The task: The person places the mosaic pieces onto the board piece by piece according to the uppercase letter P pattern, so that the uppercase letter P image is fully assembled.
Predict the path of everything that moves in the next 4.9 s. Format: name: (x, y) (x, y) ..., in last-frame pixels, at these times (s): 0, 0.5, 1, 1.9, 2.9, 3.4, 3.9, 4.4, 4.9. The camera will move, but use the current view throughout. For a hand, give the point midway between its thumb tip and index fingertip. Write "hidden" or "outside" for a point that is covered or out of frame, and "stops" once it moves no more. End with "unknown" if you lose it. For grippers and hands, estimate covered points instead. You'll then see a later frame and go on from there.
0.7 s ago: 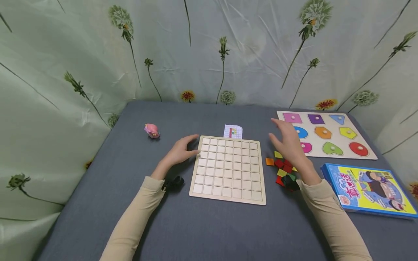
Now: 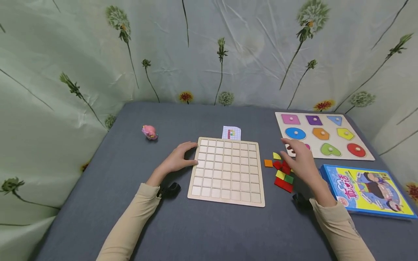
red square mosaic tile: hidden (286, 164) (286, 164) (287, 164) (286, 164) (286, 163) (285, 160) (279, 166) (286, 183)
right hand: (280, 147) (286, 157) (285, 163) (286, 166) (285, 165) (285, 166) (284, 162) (281, 162) (283, 175)

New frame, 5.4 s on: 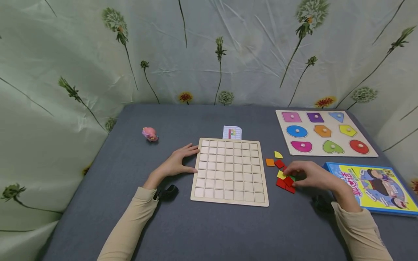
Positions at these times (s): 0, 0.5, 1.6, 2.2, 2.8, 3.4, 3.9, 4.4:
red square mosaic tile: (289, 181) (286, 178) (275, 167) (262, 163) (250, 159) (240, 154) (234, 153) (229, 152)
right hand: (286, 182) (284, 181) (273, 170) (260, 165) (248, 162) (237, 157) (231, 155) (226, 155)

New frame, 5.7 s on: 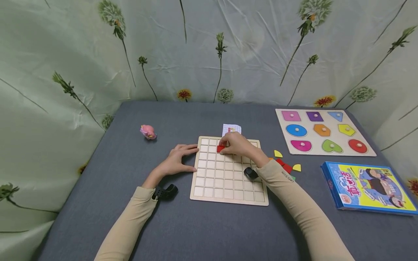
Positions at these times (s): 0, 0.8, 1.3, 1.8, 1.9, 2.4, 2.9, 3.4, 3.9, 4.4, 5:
right hand: (218, 151) (224, 146) (230, 145) (239, 148) (241, 148) (253, 152) (268, 155) (276, 161) (278, 163) stops

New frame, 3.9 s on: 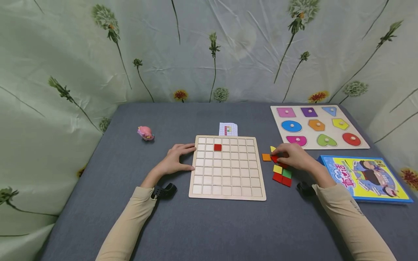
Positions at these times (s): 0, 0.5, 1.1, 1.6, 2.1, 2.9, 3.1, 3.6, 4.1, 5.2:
red square mosaic tile: (275, 159) (275, 158) (274, 158) (273, 156) (266, 156) (252, 156) (248, 155) (240, 155) (234, 155) (224, 155)
right hand: (274, 159) (274, 159) (274, 160) (273, 158) (265, 158) (251, 158) (247, 157) (238, 157) (232, 157) (222, 158)

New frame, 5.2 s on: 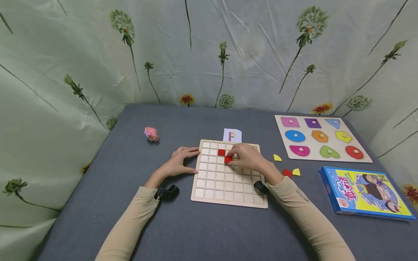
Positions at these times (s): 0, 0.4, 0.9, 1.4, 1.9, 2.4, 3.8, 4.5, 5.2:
right hand: (226, 162) (224, 162) (223, 163) (221, 163) (219, 162) (221, 161) (262, 163) (278, 169) (285, 174)

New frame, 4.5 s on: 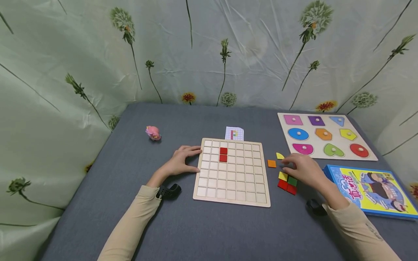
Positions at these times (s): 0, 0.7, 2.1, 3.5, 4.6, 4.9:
red square mosaic tile: (290, 172) (290, 172) (287, 169) (271, 168) (251, 166) (247, 166)
right hand: (281, 168) (287, 173) (285, 170) (269, 169) (249, 167) (244, 167)

